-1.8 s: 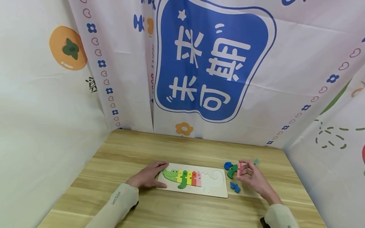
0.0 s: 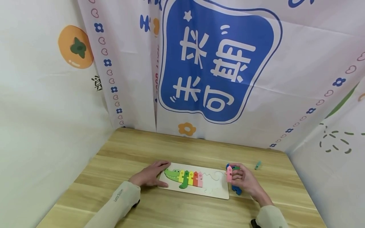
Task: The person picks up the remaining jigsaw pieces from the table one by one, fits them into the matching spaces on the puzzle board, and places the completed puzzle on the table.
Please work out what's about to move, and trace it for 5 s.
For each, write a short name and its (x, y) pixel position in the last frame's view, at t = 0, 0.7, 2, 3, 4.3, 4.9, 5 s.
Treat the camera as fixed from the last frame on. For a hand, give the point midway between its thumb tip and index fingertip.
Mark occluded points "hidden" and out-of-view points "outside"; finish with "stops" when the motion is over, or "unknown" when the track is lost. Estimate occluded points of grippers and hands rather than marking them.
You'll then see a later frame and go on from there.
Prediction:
pink puzzle piece: (229, 174) (213, 180) (205, 180) stops
right hand: (224, 173) (208, 179) (199, 179) (198, 181) (221, 179) (231, 171) (229, 171)

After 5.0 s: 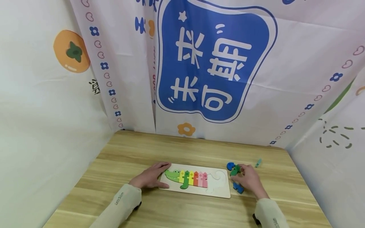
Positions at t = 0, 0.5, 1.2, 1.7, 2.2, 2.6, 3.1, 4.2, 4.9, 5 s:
dark green leg puzzle piece: (235, 170) (235, 171) (232, 168) (234, 169) (235, 168) (236, 166) (230, 165) (232, 166) (220, 173) (219, 175)
right hand: (230, 170) (229, 170) (225, 168) (227, 169) (231, 163) (230, 164) (228, 167) (227, 162) (215, 169) (213, 171)

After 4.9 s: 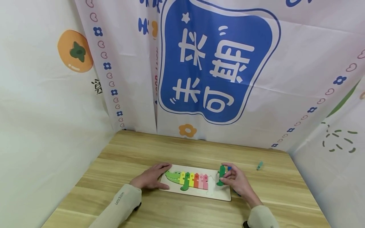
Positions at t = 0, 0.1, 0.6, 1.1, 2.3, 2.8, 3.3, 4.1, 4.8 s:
dark green leg puzzle piece: (221, 175) (220, 177) (212, 183) stops
right hand: (216, 171) (214, 173) (206, 179) (204, 180) (203, 182) (202, 182) (202, 182) (217, 185) (223, 179)

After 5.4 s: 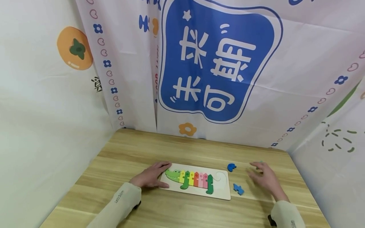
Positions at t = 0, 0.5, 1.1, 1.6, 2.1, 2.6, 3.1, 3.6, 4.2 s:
blue body puzzle piece: (238, 189) (239, 189) (238, 183) (232, 178) (231, 172) (234, 172) (232, 172) (229, 173) (224, 176)
right hand: (243, 169) (231, 192) (230, 181) (225, 176) (224, 172) (228, 171) (226, 172) (224, 173) (220, 175)

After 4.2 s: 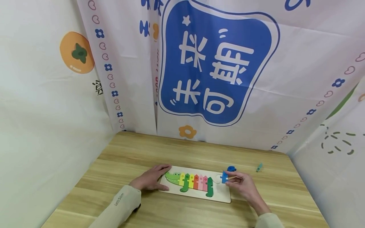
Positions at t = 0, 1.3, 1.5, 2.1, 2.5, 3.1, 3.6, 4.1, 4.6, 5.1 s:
blue body puzzle piece: (224, 178) (216, 184) (216, 185) stops
teal puzzle piece: (259, 168) (259, 168) (259, 168) (259, 168) (259, 168) (259, 168) (259, 168) (259, 168) (254, 168) (242, 165)
right hand: (220, 178) (211, 185) (211, 185) (211, 187) (210, 188) (212, 186) (244, 160) (252, 166) (250, 168) (236, 163)

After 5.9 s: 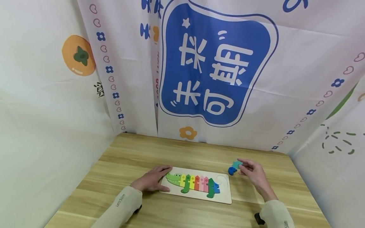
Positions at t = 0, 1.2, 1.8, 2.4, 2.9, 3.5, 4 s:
teal puzzle piece: (237, 165) (235, 166) (233, 170) (223, 184) stops
right hand: (234, 162) (228, 165) (226, 168) (217, 184) (216, 185) stops

